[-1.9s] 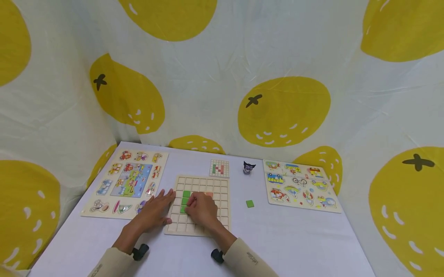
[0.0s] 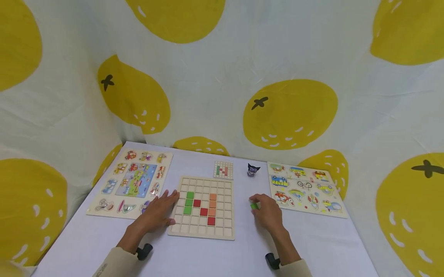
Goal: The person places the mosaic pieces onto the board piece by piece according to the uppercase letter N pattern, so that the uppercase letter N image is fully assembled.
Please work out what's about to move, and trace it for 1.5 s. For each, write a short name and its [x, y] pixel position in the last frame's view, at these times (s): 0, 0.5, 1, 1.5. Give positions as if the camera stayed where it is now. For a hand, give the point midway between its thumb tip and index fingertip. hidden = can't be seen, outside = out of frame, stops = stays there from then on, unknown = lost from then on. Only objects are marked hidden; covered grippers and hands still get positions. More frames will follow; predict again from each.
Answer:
green square mosaic tile: [254, 206] [252, 210] [251, 213] [215, 218]
right hand: [255, 207] [258, 213] [255, 215] [222, 217]

